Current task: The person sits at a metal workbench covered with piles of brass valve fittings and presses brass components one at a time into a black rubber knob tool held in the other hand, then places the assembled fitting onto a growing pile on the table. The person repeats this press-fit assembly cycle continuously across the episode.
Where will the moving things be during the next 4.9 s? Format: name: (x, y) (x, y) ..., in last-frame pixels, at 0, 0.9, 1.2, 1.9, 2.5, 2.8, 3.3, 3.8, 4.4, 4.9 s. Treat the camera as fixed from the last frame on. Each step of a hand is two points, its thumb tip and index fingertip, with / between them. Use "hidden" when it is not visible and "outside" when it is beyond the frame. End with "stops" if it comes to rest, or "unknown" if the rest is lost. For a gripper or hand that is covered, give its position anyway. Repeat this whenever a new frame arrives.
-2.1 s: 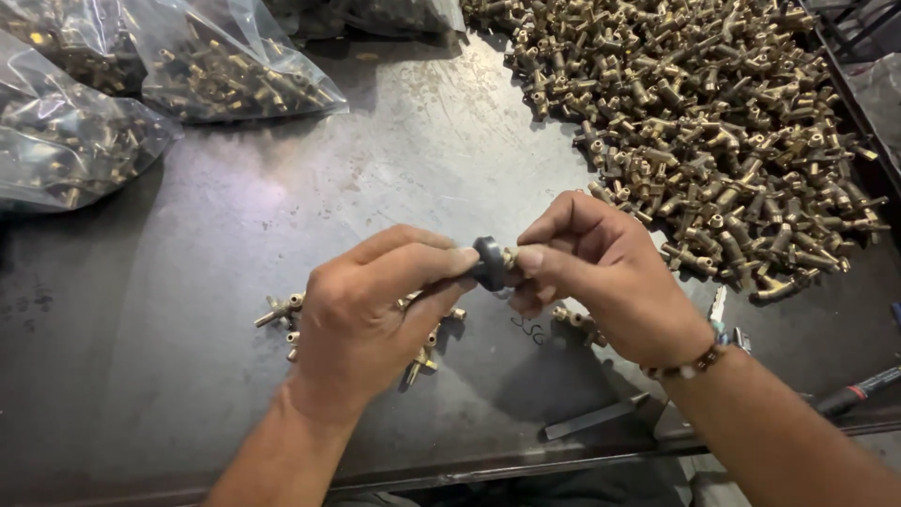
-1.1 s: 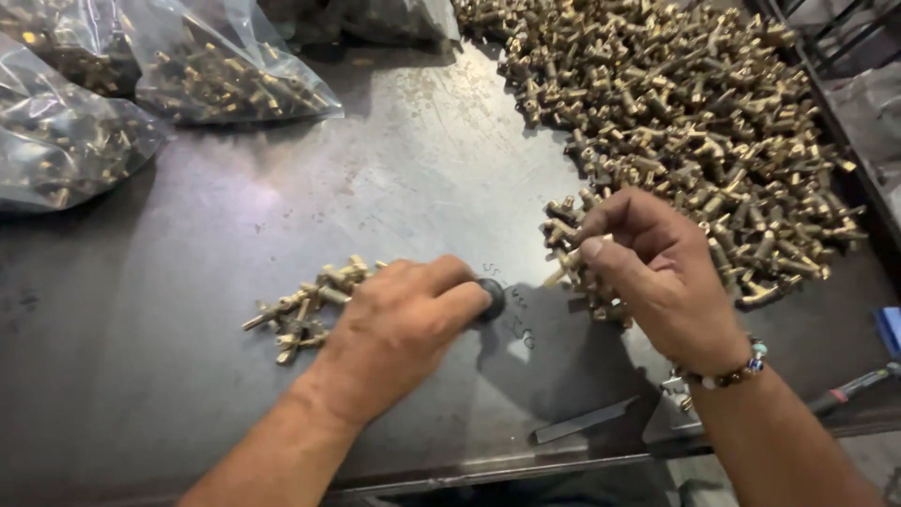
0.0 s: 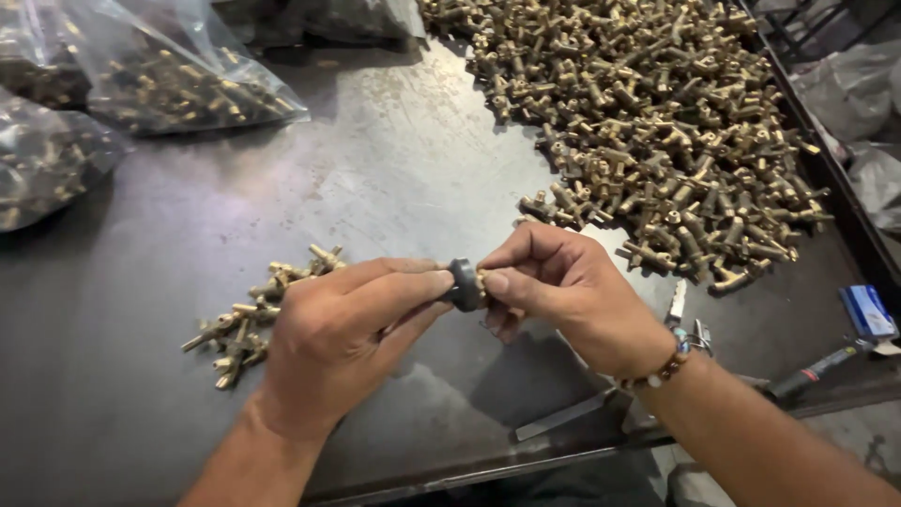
black rubber knob: (463, 284) (446, 286) (465, 276) (408, 234) (433, 261) (442, 265) (442, 258) (444, 269) (448, 259) (426, 254)
brass valve fitting: (486, 284) (492, 283) (494, 279) (381, 367) stops
brass valve fitting: hidden hidden hidden (540, 228) (524, 251) (513, 242) (482, 253) (470, 267) (483, 250) (436, 387)
left hand: (445, 309)/(443, 280) (424, 295)/(433, 279) (445, 291)/(440, 263) (392, 248)/(373, 230) (417, 281)/(410, 255) (426, 286)/(420, 260) (430, 278)/(419, 252) (432, 286)/(425, 266) (431, 280)/(426, 262) (409, 270)/(395, 247)
right hand: (499, 278)/(490, 277) (483, 305)/(490, 279) (502, 281)/(499, 250) (584, 179)/(589, 155) (517, 264)/(528, 237) (519, 231)/(504, 214) (504, 228)/(505, 260) (488, 256)/(477, 263) (497, 238)/(500, 273) (564, 284)/(531, 253)

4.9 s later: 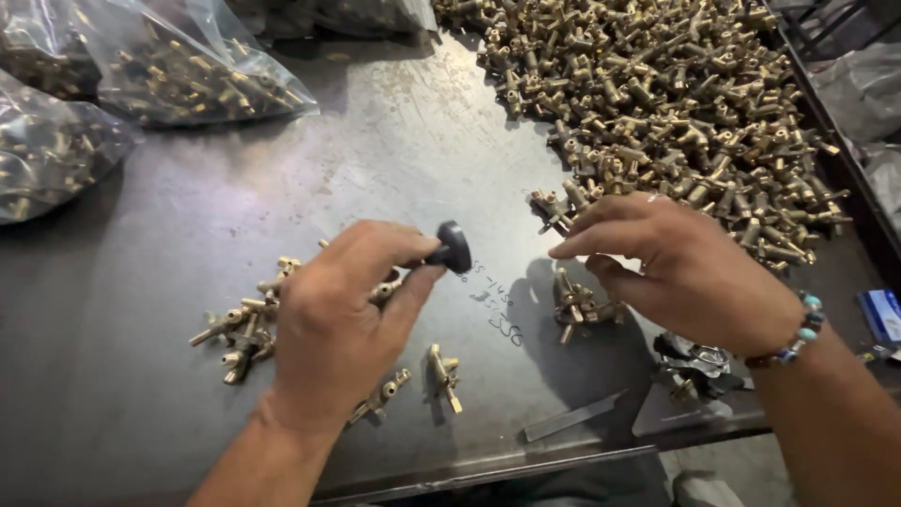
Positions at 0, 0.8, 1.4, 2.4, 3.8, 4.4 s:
black rubber knob: (452, 248) (475, 264) (474, 273) (490, 279) (519, 323) (524, 273)
brass valve fitting: (574, 299) (515, 262) (510, 274) (526, 273) (561, 325) (549, 290)
left hand: (434, 264)/(422, 241) (460, 284)/(455, 256) (452, 288)/(458, 269) (468, 302)/(466, 279) (488, 341)/(498, 323) (489, 303)/(494, 269)
right hand: (586, 283)/(554, 251) (534, 276)/(517, 261) (518, 287)/(513, 259) (534, 293)/(530, 251) (576, 337)/(574, 307) (558, 301)/(543, 283)

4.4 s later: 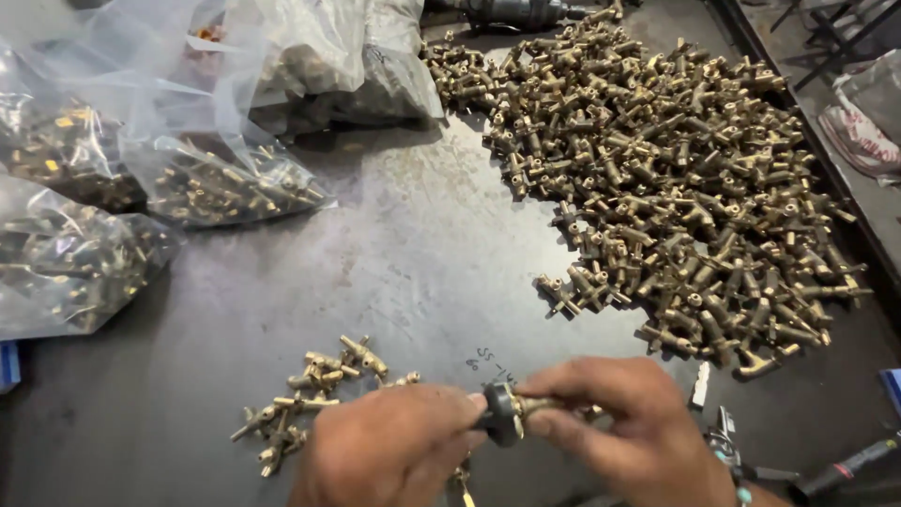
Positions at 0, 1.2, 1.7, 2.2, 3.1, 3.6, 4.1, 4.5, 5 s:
black rubber knob: (498, 414) (464, 410) (454, 438) (452, 423) (470, 416) (477, 383) (480, 383) (479, 382) (482, 391)
brass valve fitting: (532, 410) (510, 410) (474, 433) (499, 419) hidden hidden hidden hidden hidden
brass valve fitting: hidden hidden hidden (531, 306) (545, 316) (549, 307) (508, 338) (538, 356) (521, 391)
left hand: (467, 442)/(468, 414) (432, 423)/(437, 399) (433, 435)/(446, 429) (422, 445)/(423, 429) (452, 436)/(446, 409) (463, 403)/(456, 378) (462, 402)/(456, 377) (462, 405)/(454, 372) (465, 409)/(458, 378)
right hand: (541, 421)/(529, 397) (516, 414)/(504, 394) (496, 450)/(490, 414) (504, 417)/(492, 413) (537, 330)/(553, 310) (560, 312)/(539, 286) (539, 352)/(531, 334) (568, 367)/(544, 351) (538, 388)/(517, 391)

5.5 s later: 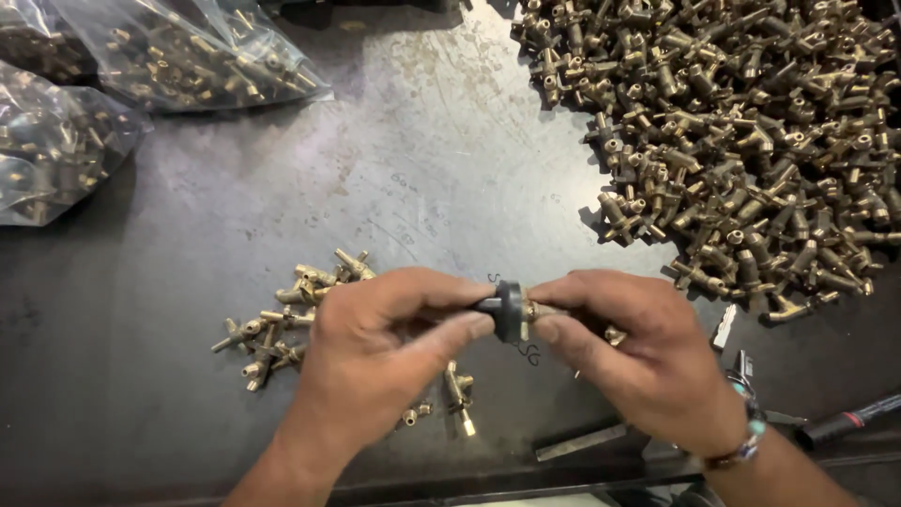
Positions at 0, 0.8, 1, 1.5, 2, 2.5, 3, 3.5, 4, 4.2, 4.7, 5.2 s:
black rubber knob: (505, 311) (481, 324) (492, 323) (376, 287) (472, 323) (530, 335) (533, 343) (533, 342) (530, 337) (529, 340) (513, 371) (531, 344)
brass valve fitting: (535, 313) (513, 322) (513, 325) (419, 341) stops
brass valve fitting: hidden hidden hidden (587, 330) (570, 331) (570, 340) (574, 345) (574, 346) (560, 342) (558, 347) (546, 371) (572, 343)
left hand: (477, 321)/(476, 292) (457, 329)/(462, 322) (457, 338)/(457, 318) (358, 309)/(338, 279) (453, 344)/(446, 315) (505, 355)/(501, 327) (502, 363)/(508, 334) (510, 361)/(505, 328) (495, 354)/(508, 330) (498, 367)/(509, 338) (491, 361)/(500, 353) (491, 367)/(507, 346)
right hand: (544, 321)/(529, 305) (522, 335)/(522, 309) (532, 314)/(522, 334) (593, 351)/(554, 300) (594, 356)/(581, 324) (595, 339)/(574, 341) (586, 348)/(568, 337) (581, 354)/(568, 336) (577, 337)/(551, 343) (566, 347)/(542, 343) (552, 388)/(556, 344) (580, 350)/(560, 350)

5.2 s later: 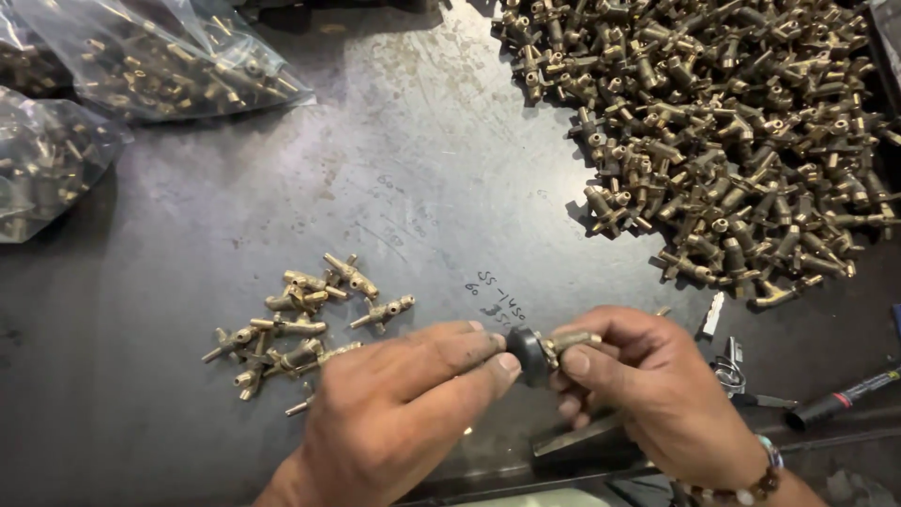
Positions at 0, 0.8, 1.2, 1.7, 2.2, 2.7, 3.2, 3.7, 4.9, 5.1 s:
black rubber knob: (525, 356) (521, 380) (521, 375) (441, 329) (555, 468) (475, 409) (459, 418) (472, 410) (510, 360) (508, 369)
brass valve fitting: (566, 346) (534, 353) (541, 349) (597, 310) (587, 291) (588, 296) (403, 347) (403, 347) hidden hidden
brass valve fitting: hidden hidden hidden hidden hidden (612, 212) (583, 224) (566, 270) (555, 352) (536, 364)
left hand: (484, 381)/(500, 360) (496, 419)/(486, 400) (501, 419)/(485, 391) (427, 357)/(407, 330) (523, 487)/(503, 466) (449, 432)/(446, 408) (435, 432)/(444, 417) (445, 429)/(460, 406) (478, 375)/(469, 342) (484, 382)/(476, 350)
right hand: (575, 353)/(554, 352) (546, 373)/(551, 339) (556, 354)/(555, 330) (621, 301)/(590, 300) (616, 290)/(586, 294) (617, 287)/(586, 289) (606, 241)/(603, 215) (578, 293)/(587, 278) (569, 360)/(564, 335) (558, 372)/(556, 346)

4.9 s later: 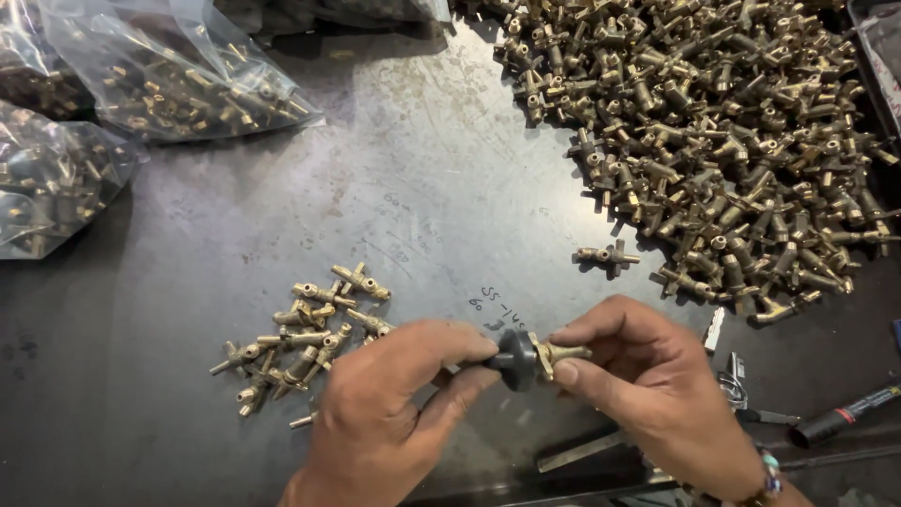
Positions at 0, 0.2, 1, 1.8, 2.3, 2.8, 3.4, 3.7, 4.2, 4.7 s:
black rubber knob: (514, 361) (512, 369) (492, 386) (354, 330) (495, 331) (489, 346) (474, 341) (405, 328) (404, 329) (435, 334)
brass valve fitting: (556, 356) (538, 367) (520, 386) (398, 363) hidden hidden hidden hidden hidden hidden
brass valve fitting: (605, 256) (605, 256) (605, 256) (605, 256) (564, 297) (542, 335) (507, 338) (504, 311) hidden hidden
brass valve fitting: hidden hidden hidden hidden hidden hidden hidden hidden (621, 196) (571, 238)
left hand: (484, 375)/(475, 343) (488, 382)/(481, 351) (469, 392)/(473, 375) (344, 351)/(324, 325) (470, 355)/(457, 321) (457, 363)/(456, 337) (445, 366)/(451, 341) (380, 347)/(373, 329) (385, 353)/(378, 328) (413, 354)/(411, 334)
right hand: (569, 364)/(564, 340) (558, 375)/(556, 350) (541, 395)/(538, 370) (554, 299)/(553, 239) (594, 299)/(584, 281) (562, 348)/(555, 323) (528, 361)/(527, 335) (519, 326)/(514, 317) (641, 216)/(643, 179) (548, 256)/(582, 223)

